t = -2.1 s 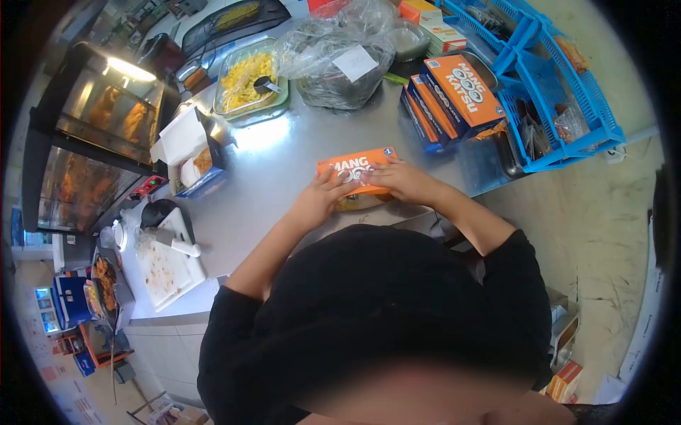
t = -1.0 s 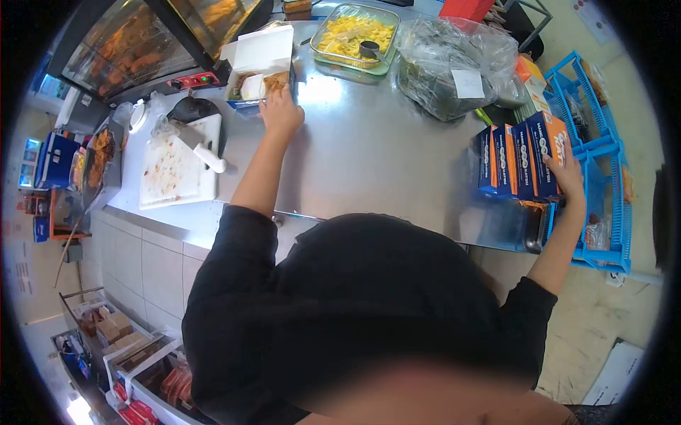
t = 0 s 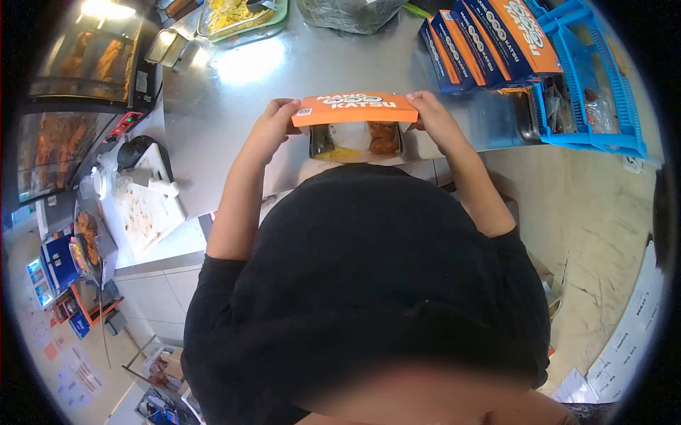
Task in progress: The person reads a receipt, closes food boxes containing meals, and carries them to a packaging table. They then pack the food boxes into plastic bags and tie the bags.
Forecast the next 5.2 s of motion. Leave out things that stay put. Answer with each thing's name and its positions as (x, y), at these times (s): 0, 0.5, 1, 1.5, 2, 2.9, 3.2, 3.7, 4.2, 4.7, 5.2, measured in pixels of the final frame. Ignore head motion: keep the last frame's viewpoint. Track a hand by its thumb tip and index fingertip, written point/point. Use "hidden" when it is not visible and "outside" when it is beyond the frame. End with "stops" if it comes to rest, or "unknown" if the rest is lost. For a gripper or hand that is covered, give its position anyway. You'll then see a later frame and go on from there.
orange and blue Mang Katsu box: (355, 122) (367, 107) (380, 122) hidden (551, 30) (521, 16) (548, 33) (605, 159) (547, 59) outside outside
left hand: (296, 101)/(294, 106) (329, 138)/(348, 115) (311, 136)/(325, 126) outside outside/(469, 4) outside/(509, 3) outside outside outside (439, 380)/(454, 382) (416, 381)/(432, 381)
right hand: (409, 95)/(407, 103) (382, 137)/(367, 111) (354, 147)/(343, 115) unknown

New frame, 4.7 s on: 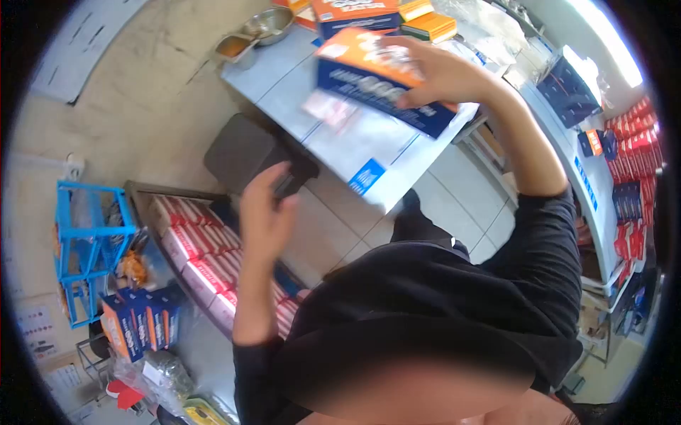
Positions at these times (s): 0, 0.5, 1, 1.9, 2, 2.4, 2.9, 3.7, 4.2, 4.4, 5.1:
orange and blue Mang Katsu box: (383, 81) (451, 76) (424, 76) hidden hidden hidden hidden hidden hidden hidden hidden
orange and blue Mang Katsu box: (356, 11) (356, 11) (360, 2) (417, 35) (420, 32) (423, 67) (433, 61) (434, 61) (434, 61) (434, 61) hidden
orange and blue Mang Katsu box: (353, 38) (353, 38) (353, 38) (353, 38) (353, 38) (347, 29) (468, 14) (455, 54) stops
orange and blue Mang Katsu box: (354, 55) (354, 55) (354, 55) (354, 55) (354, 55) (354, 55) (354, 55) (354, 55) (355, 29) outside (432, 52)
clear plastic bag: (439, 73) (439, 73) (438, 109) (439, 46) (442, 58) (441, 87) (448, 75) (437, 80) (435, 74) (441, 73) (457, 44)
left hand: (294, 198)/(282, 167) (420, 113)/(406, 90) (409, 87)/(387, 74) (474, 50)/(472, 25) (459, 57)/(462, 42) (444, 104)/(444, 73) (454, 86)/(451, 67) (463, 93)/(461, 69) (475, 91)/(464, 68) (470, 87)/(462, 64) (514, 25)/(507, 6)
right hand: (407, 105)/(386, 44) (457, 71)/(439, 72) (389, 23)/outside (420, 72)/(417, 49) (442, 70)/(441, 59) (382, 35)/(350, 9) (489, 10)/outside (462, 32)/(460, 19) (376, 29)/(346, 11) (466, 2)/outside (444, 4)/(434, 5)

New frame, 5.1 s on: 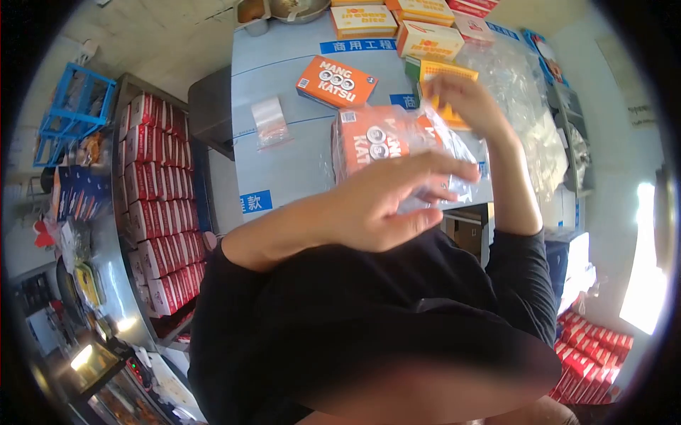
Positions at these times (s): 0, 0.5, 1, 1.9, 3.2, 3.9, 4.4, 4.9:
orange and blue Mang Katsu box: (336, 83) (329, 78) (498, 154) (438, 148) (435, 132) stops
clear plastic bag: (402, 154) (381, 140) (424, 153) (411, 154) (473, 145) (363, 150) (385, 147) (418, 145)
left hand: (436, 212)/(469, 174) (402, 200)/(430, 165) (430, 159)/(445, 110) (419, 195)/(447, 173) (368, 76)/(359, 34) (81, 213)/(72, 211) (60, 203)/(55, 200) (70, 197)/(57, 190)
right hand: (432, 96)/(424, 90) (339, 96)/(322, 59) (520, 163)/(491, 111) (571, 156)/(563, 151) (541, 114)/(544, 79) (219, 125)/(231, 103) (144, 145)/(151, 129) (135, 162)/(140, 150)

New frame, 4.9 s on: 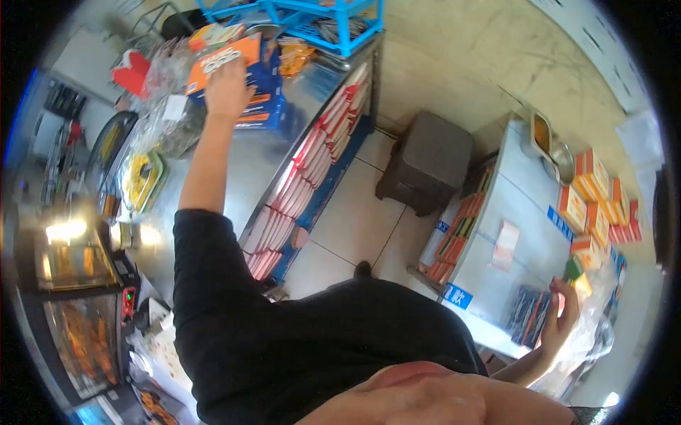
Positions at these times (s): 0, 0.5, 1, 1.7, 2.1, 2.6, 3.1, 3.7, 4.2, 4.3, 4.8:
orange and blue Mang Katsu box: (229, 66) (402, 107) (581, 368) (564, 341) (549, 318) (553, 310) (554, 308) (568, 327) (557, 322) stops
orange and blue Mang Katsu box: (261, 90) (261, 90) (261, 90) (261, 90) (261, 90) (261, 90) (261, 90) (261, 90) (261, 90) (261, 90) (244, 81)
orange and blue Mang Katsu box: (551, 324) (551, 324) (551, 324) (551, 324) (551, 324) hidden hidden (549, 345) hidden hidden hidden
orange and blue Mang Katsu box: (569, 328) (569, 328) (569, 328) (569, 328) (569, 328) (569, 328) (569, 328) (577, 351) (571, 342) stops
clear plastic bag: (537, 316) (537, 316) (543, 316) (554, 318) (556, 332) (546, 321) (549, 322) (578, 342) (564, 348) (562, 346) (558, 321)
left hand: (251, 86)/(243, 54) (401, 171)/(409, 114) (575, 381)/(599, 376) (589, 336)/(593, 333) (573, 369)/(585, 357) (548, 361)/(564, 358) (553, 359)/(566, 355) (621, 328)/(628, 317) (592, 329)/(610, 316) (581, 306)/(595, 280) (301, 90)/(278, 81)
right hand: (558, 294)/(558, 282) (511, 313)/(500, 295) (585, 397)/(597, 374) (581, 359)/(580, 348) (577, 333)/(568, 322) (554, 363)/(554, 354) (580, 336)/(586, 324) (632, 332)/(634, 326) (608, 361)/(614, 352) (595, 359)/(600, 348) (572, 341)/(582, 333)

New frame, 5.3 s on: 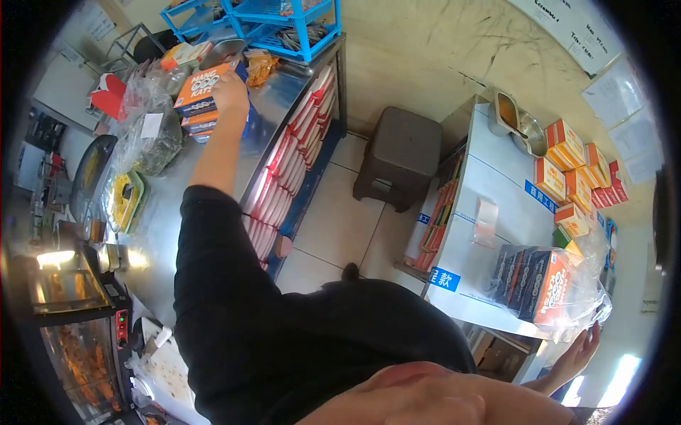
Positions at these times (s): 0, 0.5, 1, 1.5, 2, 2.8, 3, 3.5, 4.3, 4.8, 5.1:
orange and blue Mang Katsu box: (548, 287) (548, 287) (548, 287) (548, 287) (548, 287) (548, 287) (542, 280) (578, 303) (578, 303) (578, 303) (581, 298)
orange and blue Mang Katsu box: (208, 89) (257, 87) (618, 322) (580, 332) (590, 312) (590, 312) (563, 292) (594, 309) stops
clear plastic bag: (548, 287) (548, 287) (548, 287) (563, 299) (548, 295) (573, 300) (532, 283) (541, 283) (543, 300) (545, 299) (540, 294)
left hand: (237, 86)/(227, 74) (252, 115)/(242, 67) (588, 329)/(616, 332) (595, 303)/(595, 297) (560, 319)/(572, 310) (603, 305)/(604, 283) (527, 256)/(521, 243) (558, 287)/(569, 272) (555, 304)/(579, 299) (561, 305)/(560, 303) (565, 316)/(563, 313)
right hand: (586, 333)/(596, 324) (456, 238)/(440, 213) (640, 302)/(641, 279) (582, 319)/(575, 304) (566, 351)/(566, 348) (600, 314)/(607, 303) (579, 302)/(581, 286) (568, 297)/(582, 280) (565, 313)/(570, 304) (580, 309)/(582, 294) (589, 280)/(589, 272)

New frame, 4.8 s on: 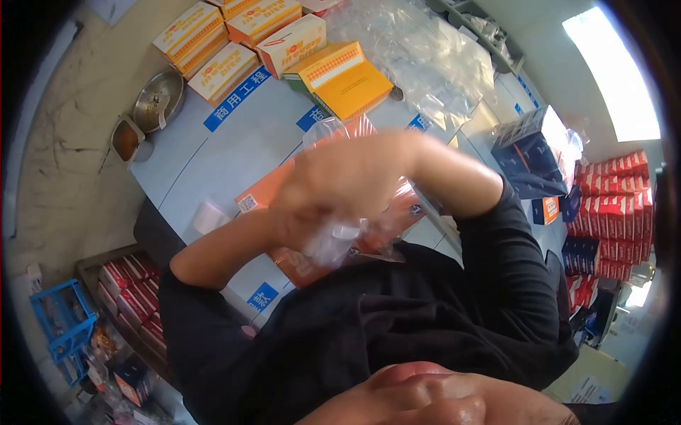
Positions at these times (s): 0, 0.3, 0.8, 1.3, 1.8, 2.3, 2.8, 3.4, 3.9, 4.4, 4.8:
orange and blue Mang Katsu box: (282, 228) (319, 209) hidden hidden hidden hidden hidden (331, 231) stops
orange and blue Mang Katsu box: (378, 197) (404, 159) (362, 165) (351, 159) (339, 178) (340, 180) (347, 163) (369, 161) stops
clear plastic bag: (332, 207) (345, 196) (359, 164) (350, 152) (343, 162) (349, 161) (368, 159) (387, 192) (373, 205) (373, 218) (367, 214)
left hand: (337, 217)/(344, 200) (362, 221)/(358, 212) (336, 195)/(336, 206) (340, 186)/(342, 194) (331, 198)/(329, 200) (333, 192)/(328, 190) (338, 182)/(337, 180) (383, 156)/(381, 145) (385, 173)/(376, 160) (395, 189)/(394, 177) (389, 194)/(384, 178)
right hand: (338, 231)/(297, 228) (362, 84)/(348, 76) (473, 29)/(473, 26) (478, 24)/(479, 26) (507, 53)/(508, 56) (500, 44)/(503, 46) (495, 36)/(491, 37) (379, 151)/(372, 139) (398, 157)/(390, 147) (393, 174)/(385, 180) (380, 199)/(356, 221)

